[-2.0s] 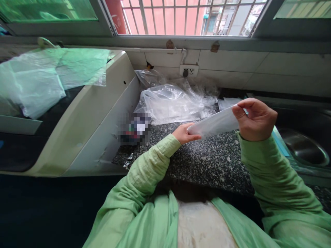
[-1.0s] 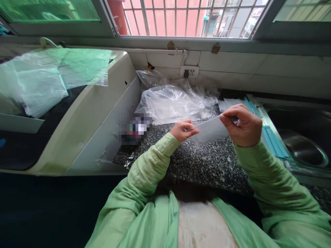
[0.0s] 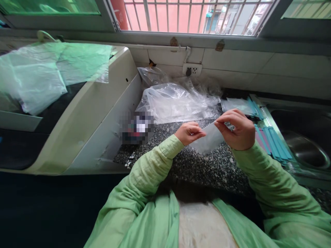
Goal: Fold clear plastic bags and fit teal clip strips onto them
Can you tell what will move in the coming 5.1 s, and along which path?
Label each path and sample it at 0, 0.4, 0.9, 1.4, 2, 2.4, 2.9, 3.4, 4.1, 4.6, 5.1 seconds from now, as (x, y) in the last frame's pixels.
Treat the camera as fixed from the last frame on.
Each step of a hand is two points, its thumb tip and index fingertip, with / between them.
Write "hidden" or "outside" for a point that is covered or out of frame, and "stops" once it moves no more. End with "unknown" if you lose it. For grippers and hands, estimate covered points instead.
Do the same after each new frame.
small clear plastic bag: (208, 140) (205, 140) (201, 136) (198, 136) (197, 132) (197, 129) (197, 130) (197, 132) (194, 135) (197, 133) (197, 132)
left hand: (208, 135)/(202, 138) (208, 134)/(201, 138) (203, 127)/(198, 131) (202, 124)/(196, 130) (197, 120)/(189, 127) (196, 120)/(188, 127) (196, 120)/(187, 127) (195, 120)/(187, 125) (193, 119)/(190, 120) (195, 120)/(193, 120) (197, 122)/(190, 128)
right hand: (215, 122)/(216, 125) (210, 125)/(211, 126) (212, 124)/(216, 127) (208, 127)/(211, 125) (213, 123)/(215, 116) (213, 122)/(216, 118) (215, 121)/(216, 123) (216, 119)/(213, 114) (210, 125)/(211, 122) (213, 122)/(214, 125) (215, 121)/(216, 122)

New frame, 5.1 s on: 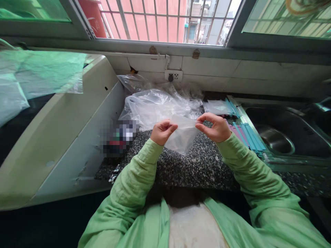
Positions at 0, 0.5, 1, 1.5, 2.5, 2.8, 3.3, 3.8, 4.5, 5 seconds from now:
small clear plastic bag: (181, 136) (183, 139) (183, 137) (181, 138) (180, 141) (182, 140) (183, 140) (181, 142) (180, 145) (180, 147)
teal hinged clip strip: hidden (258, 140) (258, 140) (256, 141) (183, 131) (186, 126) (187, 125) (185, 127) (186, 127) (185, 131)
left hand: (180, 126)/(174, 132) (182, 127)/(177, 132) (183, 127)/(178, 130) (181, 127)/(179, 126) (182, 130)/(180, 130) (185, 129)/(181, 125) (182, 129)/(177, 122) (180, 127)/(177, 114) (179, 126)/(175, 116) (182, 134)/(182, 118)
right hand: (196, 124)/(197, 125) (218, 128)/(218, 127) (253, 139)/(256, 140) (256, 136)/(259, 139) (195, 134)/(195, 132) (196, 132)/(197, 131) (197, 130)/(196, 130) (194, 132)/(194, 131) (194, 132)/(195, 131) (193, 135)/(193, 135)

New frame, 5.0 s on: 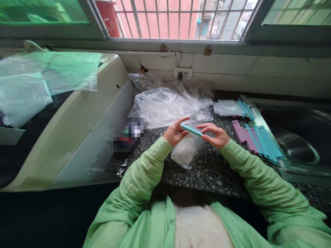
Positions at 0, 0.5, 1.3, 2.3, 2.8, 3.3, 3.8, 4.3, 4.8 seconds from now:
left hand: (189, 133)/(190, 118) (190, 129)/(186, 131) (185, 120)/(182, 131) (187, 123)/(182, 132) (187, 121)/(181, 131) stops

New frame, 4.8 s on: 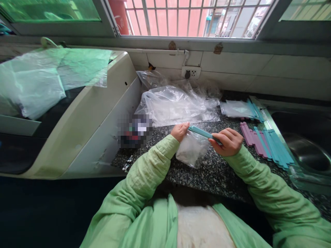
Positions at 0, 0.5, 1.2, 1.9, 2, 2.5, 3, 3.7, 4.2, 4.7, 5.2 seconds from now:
small clear plastic bag: (192, 147) (192, 146) (192, 144) (191, 141) (190, 141) (189, 139) stops
teal hinged clip strip: (202, 133) (205, 132) (209, 130) (220, 130) (220, 129) (219, 126) (219, 123) (218, 120) (219, 122) (220, 125) (219, 126)
left hand: (194, 121)/(184, 130) (194, 119)/(185, 130) (191, 117)/(183, 129) (186, 114)/(180, 126) (186, 114)/(178, 126) (184, 112)/(178, 124) (181, 111)/(178, 122) (180, 111)/(178, 121) (181, 112)/(178, 122) (184, 112)/(178, 124) (183, 112)/(181, 123)
right hand: (209, 138)/(212, 136) (213, 136)/(215, 134) (217, 134)/(219, 132) (224, 129)/(228, 129) (225, 129)/(229, 127) (231, 126)/(232, 122) (235, 121)/(235, 120) (236, 121)/(234, 119) (234, 121)/(230, 119) (218, 128)/(219, 123) (216, 128)/(218, 126)

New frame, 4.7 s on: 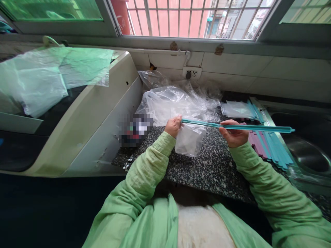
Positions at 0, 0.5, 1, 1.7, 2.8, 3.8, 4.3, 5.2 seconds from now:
teal hinged clip strip: (220, 125) (219, 127) (216, 126) (215, 129) (211, 132) (212, 131) (202, 128) (197, 127)
left hand: (185, 112)/(179, 124) (184, 112)/(182, 123) (191, 123)/(187, 126) (193, 122)/(188, 125) (191, 121)/(186, 123) (191, 121)/(187, 123) (192, 122)/(189, 124) (195, 126)/(190, 127)
right hand: (219, 128)/(220, 124) (217, 128)/(219, 126) (215, 128)/(216, 126) (213, 131)/(214, 129) (210, 134)/(211, 132) (214, 133)/(217, 131) (211, 135)/(213, 132) (208, 136)/(206, 131)

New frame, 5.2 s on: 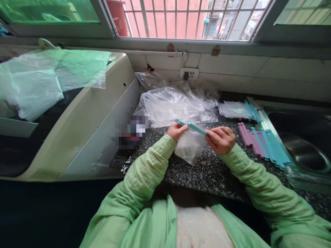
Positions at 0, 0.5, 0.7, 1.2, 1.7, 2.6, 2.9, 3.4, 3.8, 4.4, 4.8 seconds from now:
small clear plastic bag: (190, 145) (190, 145) (190, 145) (189, 146) (189, 146) (188, 146) (188, 150) (186, 153) stops
teal hinged clip strip: (194, 128) (192, 128) (192, 128) (192, 128) (192, 128) (192, 129) (196, 137) (196, 140) stops
left hand: (193, 126)/(188, 128) (194, 126)/(188, 129) (194, 127)/(188, 128) (192, 126)/(188, 128) (190, 128)/(189, 129) (193, 125)/(187, 130) (195, 129)/(190, 133) (196, 132)/(190, 135) stops
right hand: (206, 136)/(204, 132) (203, 137)/(203, 133) (203, 136)/(203, 133) (202, 136)/(203, 133) (202, 136)/(202, 133) (201, 138)/(201, 135) (200, 140)/(200, 135) (196, 144)/(200, 147) stops

